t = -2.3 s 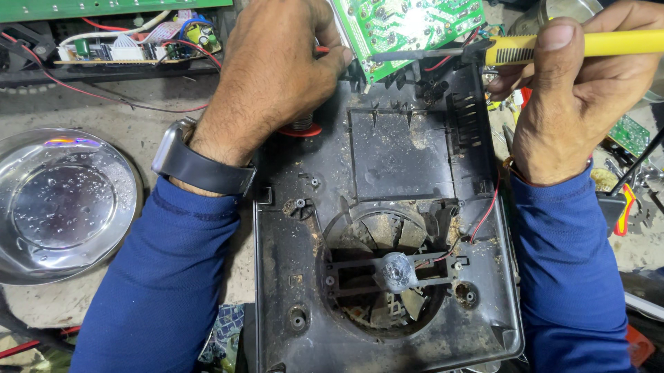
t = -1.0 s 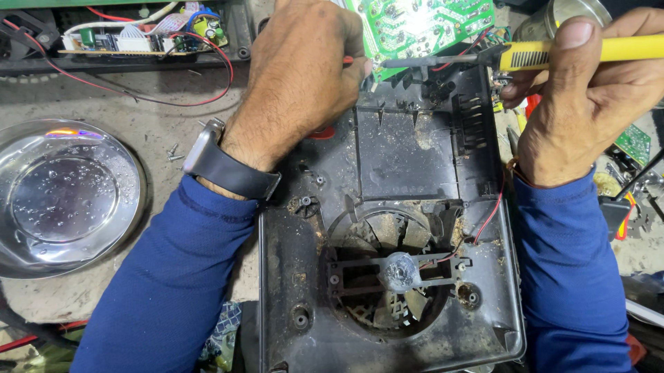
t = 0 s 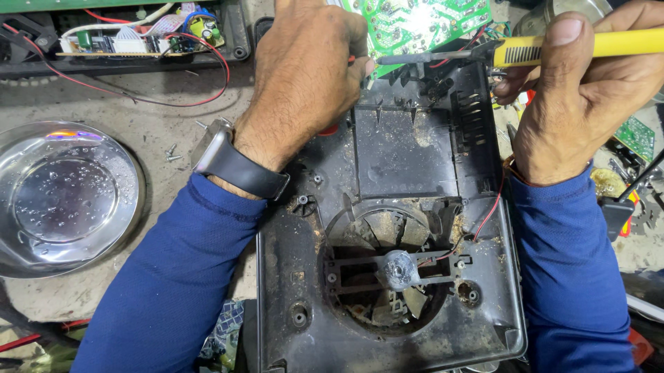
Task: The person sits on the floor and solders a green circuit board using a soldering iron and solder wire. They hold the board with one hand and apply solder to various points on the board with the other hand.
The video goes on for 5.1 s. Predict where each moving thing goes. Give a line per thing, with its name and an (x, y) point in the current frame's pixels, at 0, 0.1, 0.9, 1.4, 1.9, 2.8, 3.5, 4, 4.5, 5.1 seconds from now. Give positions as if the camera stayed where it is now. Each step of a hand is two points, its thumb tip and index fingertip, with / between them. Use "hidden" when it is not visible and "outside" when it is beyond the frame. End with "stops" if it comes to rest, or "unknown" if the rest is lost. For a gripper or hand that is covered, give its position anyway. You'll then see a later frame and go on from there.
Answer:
yellow soldering iron: (529, 52) (530, 52) (529, 55) (562, 49) (630, 42) (658, 34) (651, 32) (650, 27) (650, 29) outside
green circuit board with heatsink: (418, 25) (418, 25) (418, 25) (416, 24) (425, 6) outside outside outside (432, 0) (444, 5)
red spool of solder wire: (327, 130) (327, 128) (315, 122) (310, 120) (307, 116) (308, 113) (312, 115) (324, 111) (327, 70) (364, 64)
left hand: (369, 68)/(354, 54) (369, 68)/(351, 56) (358, 57)/(338, 50) (360, 53)/(336, 44) (366, 48)/(343, 37) (362, 53)/(345, 41) (362, 53)/(345, 41) (365, 52)/(350, 42) outside outside
right hand: (570, 42)/(577, 56) (570, 42)/(577, 57) (564, 59)/(569, 71) (627, 57)/(591, 75) outside/(655, 64) outside/(663, 55) outside outside outside outside

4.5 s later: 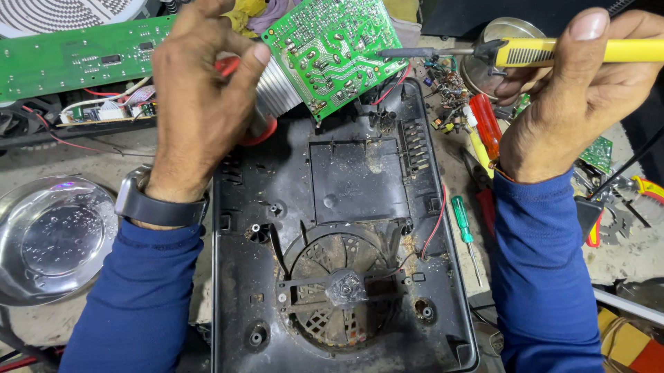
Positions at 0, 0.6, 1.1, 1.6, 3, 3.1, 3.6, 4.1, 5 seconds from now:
yellow soldering iron: (529, 53) (539, 47) (509, 58) (498, 56) (479, 70) (482, 63) (529, 47) (528, 48) (528, 61)
green circuit board with heatsink: (334, 50) (346, 52) (362, 50) (365, 48) (363, 46) (360, 44) (355, 47) (350, 41) (363, 42)
red spool of solder wire: (252, 116) (286, 108) (306, 122) (310, 125) (306, 112) (303, 109) (296, 105) (291, 99) (310, 118)
left hand: (265, 50)/(254, 47) (314, 37)/(306, 24) (342, 56)/(331, 50) (328, 54)/(328, 51) (341, 51)/(330, 42) (335, 45)/(326, 34) (329, 36)/(308, 30) (297, 12)/(281, 23) (329, 51)/(327, 50)
right hand: (585, 42)/(577, 60) (593, 41)/(574, 59) (555, 46)/(550, 66) (542, 48)/(553, 59) (505, 60)/(544, 58) (512, 59)/(543, 56) (577, 54)/(553, 59) (579, 54)/(565, 56) (581, 52)/(565, 67)

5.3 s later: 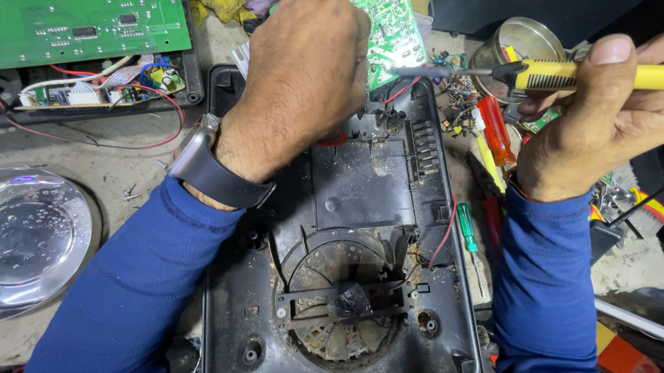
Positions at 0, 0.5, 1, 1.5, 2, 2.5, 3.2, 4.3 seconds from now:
yellow soldering iron: (548, 76) (529, 73) (540, 74) (528, 69) (496, 95) (490, 101) (568, 87) (562, 79)
red spool of solder wire: (333, 139) (339, 143) (341, 137) (348, 133) (345, 130) (344, 127) (339, 124) (334, 125)
left hand: (348, 51)/(346, 52) (343, 69)/(347, 55) (349, 58)/(348, 43) (350, 59)/(353, 38) (345, 63)/(349, 40) (345, 52)/(346, 38) (339, 42)/(337, 26) (358, 48)/(346, 39)
right hand: (608, 60)/(583, 80) (578, 63)/(568, 80) (594, 64)/(579, 83) (576, 59)/(578, 72) (533, 87)/(573, 97) (520, 104)/(560, 111) (584, 89)/(588, 96) (643, 66)/(628, 82)

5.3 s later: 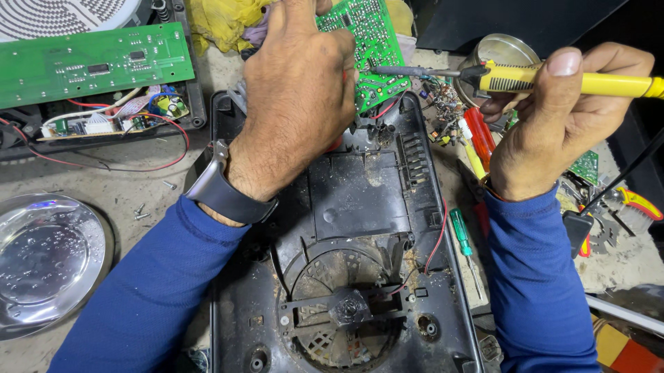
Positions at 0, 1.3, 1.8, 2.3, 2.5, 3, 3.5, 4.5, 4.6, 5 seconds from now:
yellow soldering iron: (514, 79) (509, 73) (521, 72) (517, 73) (513, 74) (509, 71) (508, 73) (527, 72) stops
green circuit board with heatsink: (370, 52) (375, 50) (374, 50) (375, 53) (376, 53) (377, 51) (374, 51) (367, 53) (367, 53) (356, 63)
red spool of solder wire: (336, 143) hidden (340, 142) hidden hidden hidden (339, 141) (324, 136) (324, 136) (305, 110)
left hand: (340, 74)/(345, 56) (349, 69)/(348, 57) (349, 70)/(347, 59) (348, 68)/(350, 53) (347, 72)/(349, 55) (346, 78)/(354, 53) (349, 66)/(347, 56) (340, 62)/(329, 48) (339, 58)/(330, 45) (321, 53)/(309, 50)
right hand: (565, 64)/(569, 77) (549, 70)/(566, 76) (574, 69)/(574, 75) (564, 70)/(568, 78) (560, 70)/(565, 78) (548, 73)/(564, 77) (546, 73)/(559, 78) (583, 74)/(579, 75) (583, 76)/(578, 75) (587, 64)/(581, 68)

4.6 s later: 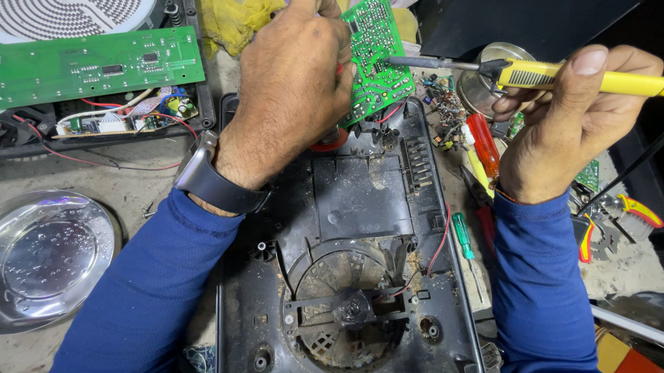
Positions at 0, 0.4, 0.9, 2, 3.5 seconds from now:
yellow soldering iron: (530, 76) (533, 77) (520, 82) (490, 80) (597, 63)
green circuit board with heatsink: (373, 57) (363, 66) (360, 67) (369, 65) (368, 65)
red spool of solder wire: (331, 137) (313, 112) (309, 123) (330, 133) (318, 124)
left hand: (347, 62)/(338, 49) (329, 57)/(317, 54) (326, 56)/(320, 55) (327, 56)/(335, 45) (330, 48)/(319, 45)
right hand: (586, 80)/(581, 79) (589, 68)/(583, 73) (575, 68)/(570, 75) (523, 85)/(542, 83) (645, 85)/(578, 84)

